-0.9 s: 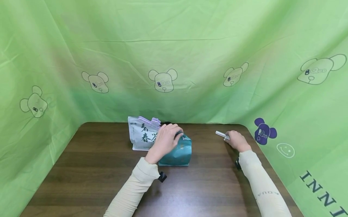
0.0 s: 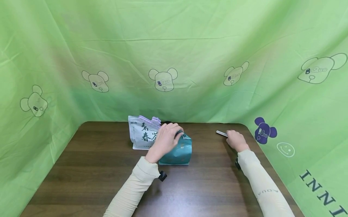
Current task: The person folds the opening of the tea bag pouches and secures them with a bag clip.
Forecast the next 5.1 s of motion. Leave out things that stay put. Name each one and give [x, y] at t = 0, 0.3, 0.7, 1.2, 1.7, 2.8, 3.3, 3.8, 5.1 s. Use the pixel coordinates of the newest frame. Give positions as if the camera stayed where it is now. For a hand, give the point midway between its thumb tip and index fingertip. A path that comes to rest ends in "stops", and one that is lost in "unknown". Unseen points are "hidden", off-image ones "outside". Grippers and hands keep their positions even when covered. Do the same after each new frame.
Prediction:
white and dark bag clip: [224, 134] [224, 134] [225, 131] [218, 127] [201, 132] [194, 136] [195, 138] [195, 142] [190, 139]
right hand: [238, 138] [238, 137] [236, 133] [224, 127] [210, 128] [205, 134] [207, 136] [206, 140] [200, 136]

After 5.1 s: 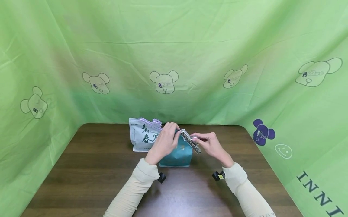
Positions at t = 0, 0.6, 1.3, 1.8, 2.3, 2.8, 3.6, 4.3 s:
teal tea pouch: [178, 151] [178, 151] [177, 151] [177, 151] [177, 151] [178, 151] [184, 149] [185, 138]
white and dark bag clip: [191, 141] [189, 139] [187, 138] [185, 136] [184, 135] [185, 134] [191, 131] [192, 123]
left hand: [189, 131] [188, 130] [184, 131] [183, 130] [183, 129] [188, 129] [196, 128] [196, 120]
right hand: [201, 138] [198, 136] [197, 135] [195, 134] [194, 133] [192, 133] [198, 132] [198, 123]

